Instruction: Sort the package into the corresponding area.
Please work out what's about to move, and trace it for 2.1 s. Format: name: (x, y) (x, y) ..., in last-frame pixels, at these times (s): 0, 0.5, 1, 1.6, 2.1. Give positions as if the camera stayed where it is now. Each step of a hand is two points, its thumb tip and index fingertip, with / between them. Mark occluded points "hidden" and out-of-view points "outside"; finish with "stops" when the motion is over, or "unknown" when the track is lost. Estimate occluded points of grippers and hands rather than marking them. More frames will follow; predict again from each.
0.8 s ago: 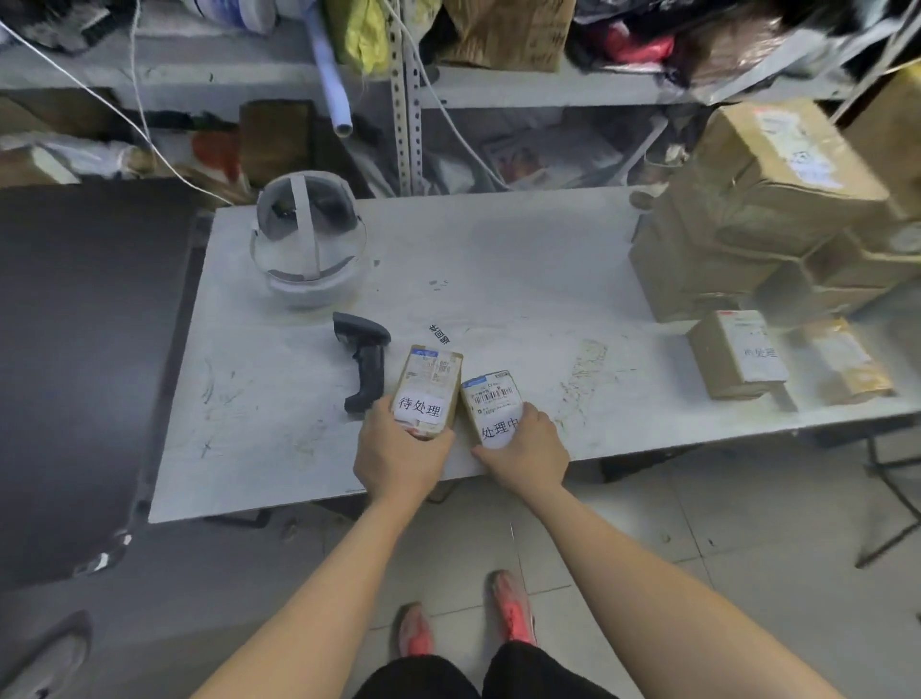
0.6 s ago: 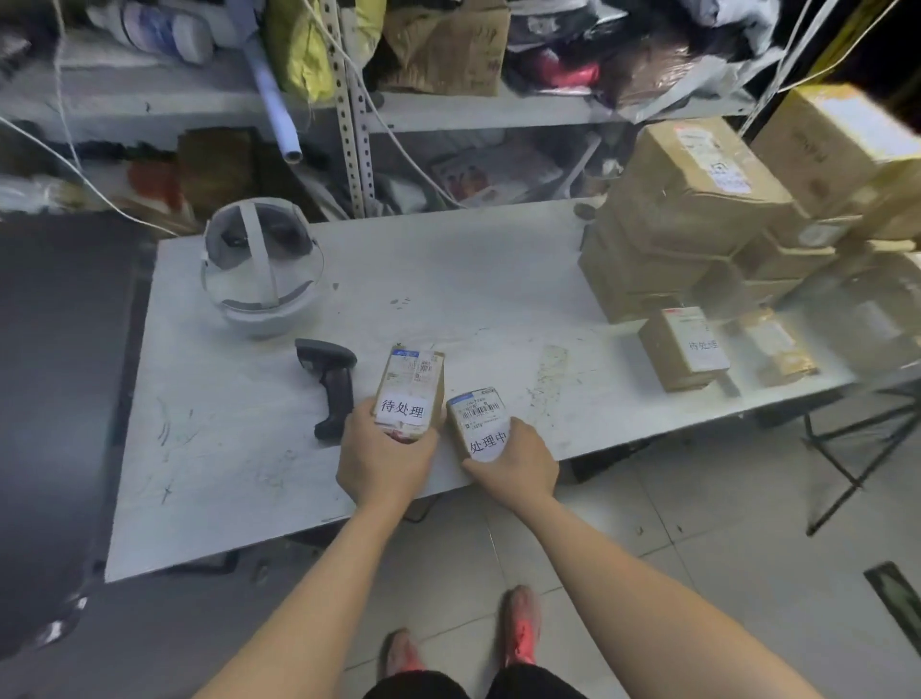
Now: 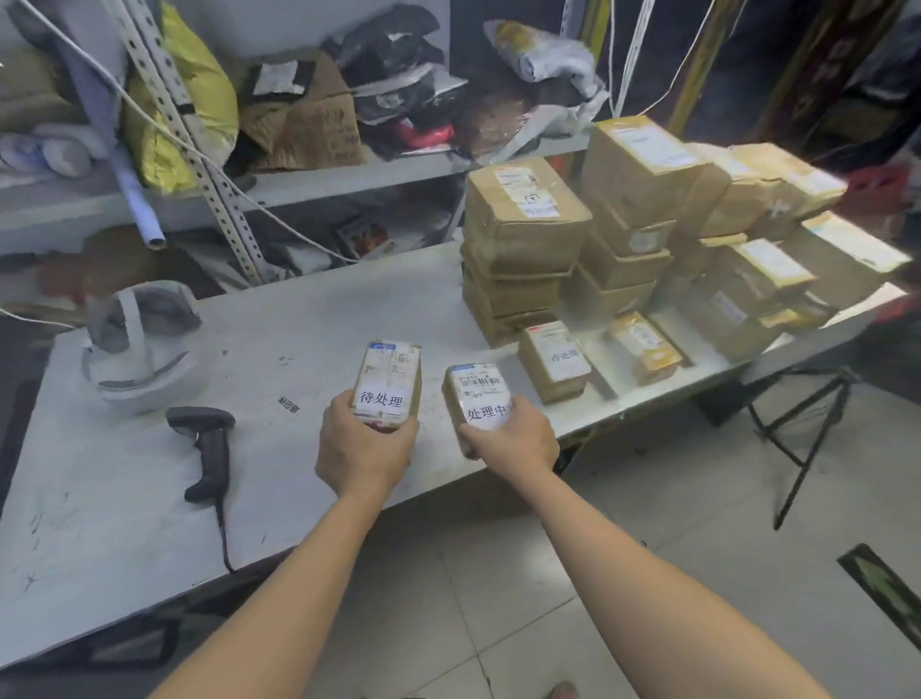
small cardboard box labeled 待处理: (387, 383) (528, 355) (534, 344) (544, 345) (600, 331)
small cardboard box labeled 处理中: (478, 399) (668, 333) (677, 309) (665, 318) (684, 321)
left hand: (412, 412)/(357, 390) (555, 382)/(501, 362) (562, 361)/(521, 353) (576, 363)/(535, 357) (627, 337)/(582, 327)
right hand: (462, 430)/(492, 416) (656, 361)/(679, 349) (673, 328)/(691, 321) (661, 341)/(674, 326) (696, 333)/(693, 314)

